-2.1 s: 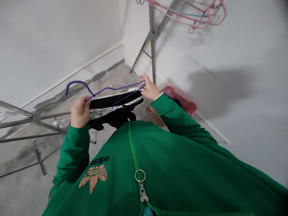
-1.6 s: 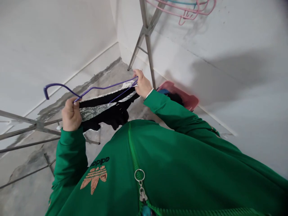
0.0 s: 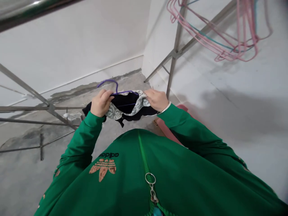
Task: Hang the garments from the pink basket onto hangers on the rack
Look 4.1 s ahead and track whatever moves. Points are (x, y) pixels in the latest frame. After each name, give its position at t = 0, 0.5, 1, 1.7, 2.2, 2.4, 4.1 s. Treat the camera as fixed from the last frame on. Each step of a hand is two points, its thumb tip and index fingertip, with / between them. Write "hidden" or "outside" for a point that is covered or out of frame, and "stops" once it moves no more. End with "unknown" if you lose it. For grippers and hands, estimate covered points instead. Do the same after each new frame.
black top with white lace collar: (126, 110) (135, 111) (132, 115) (125, 112) (77, 122) (64, 124) (31, 123)
purple hanger: (117, 94) (127, 88) (129, 78) (66, 66) outside outside hidden
left hand: (111, 96)/(112, 91) (109, 102)/(108, 97) (103, 82)/(106, 80) (79, 107)/(74, 99) (80, 144)/(80, 139) (79, 151)/(80, 146) (157, 137)/(157, 137)
right hand: (146, 96)/(143, 95) (159, 88)/(155, 88) (157, 106)/(146, 104) (104, 97)/(98, 91) unknown

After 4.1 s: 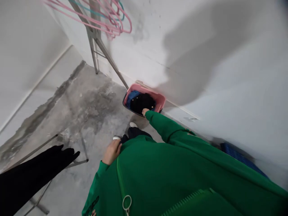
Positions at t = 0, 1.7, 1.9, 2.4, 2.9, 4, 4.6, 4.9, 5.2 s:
black buttoned garment: hidden (67, 134) (45, 126) (7, 181) hidden (8, 173) (66, 156) (74, 183) (76, 190)

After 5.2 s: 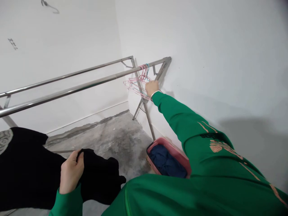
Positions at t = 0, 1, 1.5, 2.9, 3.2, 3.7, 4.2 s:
black buttoned garment: (99, 175) (99, 161) (92, 157) (109, 148) (112, 149) (116, 148) (110, 148)
pink hanger: hidden (137, 100) (129, 146) (119, 138) (120, 135) (121, 137) (111, 132)
left hand: (83, 152)/(83, 151) (85, 139)/(86, 138) (90, 136)/(92, 134) (81, 145)/(83, 139) (88, 142)/(89, 137) (100, 139)/(102, 136) (84, 136)/(87, 133)
right hand: (148, 88)/(148, 86) (143, 108)/(143, 105) (131, 142)/(131, 142) (115, 135)/(118, 134) (114, 133)/(117, 132) (116, 134)/(118, 133) (131, 127)/(127, 124)

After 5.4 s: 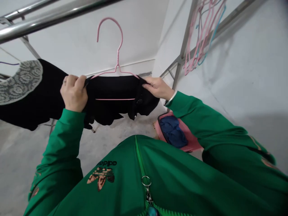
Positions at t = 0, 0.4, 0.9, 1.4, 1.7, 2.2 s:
black buttoned garment: (118, 99) (127, 100) (129, 97) (127, 100) (123, 105) (88, 110)
pink hanger: (117, 77) (114, 79) (130, 69) (131, 71) (115, 78) (37, 68)
left hand: (83, 84)/(84, 78) (93, 96)/(95, 87) (90, 93)/(90, 90) (91, 86)/(89, 86) (83, 81)/(81, 84) (72, 124)/(73, 123)
right hand: (142, 85)/(140, 86) (145, 78)/(143, 78) (156, 76)/(151, 74) (154, 75)/(149, 75) (138, 92)/(135, 93) (66, 87)/(69, 89)

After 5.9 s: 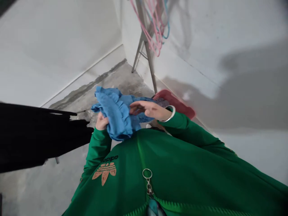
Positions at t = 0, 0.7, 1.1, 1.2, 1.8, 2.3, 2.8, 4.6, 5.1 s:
blue ruffled blouse: (118, 113) (97, 117) (71, 116) (69, 119) (69, 119) (72, 125) (75, 130) (97, 130) (88, 140)
left hand: (111, 115)/(111, 114) (79, 140)/(79, 143) (71, 154)/(72, 153) (65, 157)/(66, 157) (7, 182)/(4, 186) (63, 153)/(41, 143) (28, 122)/(46, 118) (68, 135)/(59, 126) (62, 133)/(58, 127)
right hand: (143, 114)/(131, 109) (88, 74)/(96, 101) (15, 96)/(19, 106) (12, 96)/(17, 107) unknown

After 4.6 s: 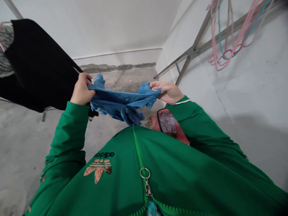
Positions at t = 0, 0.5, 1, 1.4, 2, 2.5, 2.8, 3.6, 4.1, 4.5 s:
blue ruffled blouse: (122, 102) (112, 105) (130, 104) (125, 113) (112, 110) (108, 100) (117, 99) (134, 104) (123, 102) (120, 104)
pink hanger: hidden hidden hidden outside (247, 1) (171, 95) (148, 107) (144, 91) (141, 88) (111, 90)
left hand: (93, 91)/(92, 79) (92, 86)/(93, 78) (98, 96)/(95, 95) (111, 101)/(108, 103) (98, 87)/(95, 90) (94, 78)/(95, 82) (105, 79)/(103, 85) (126, 88)/(130, 84) (123, 87)/(125, 88) (101, 91)/(101, 95)
right hand: (157, 92)/(151, 87) (135, 107)/(133, 103) (154, 86)/(155, 88) (227, 25)/(240, 18) (250, 16)/(240, 26) (182, 98)/(181, 93) (156, 107)/(151, 109) (152, 83)/(148, 83) (136, 105)/(136, 102) (149, 95)/(146, 92)

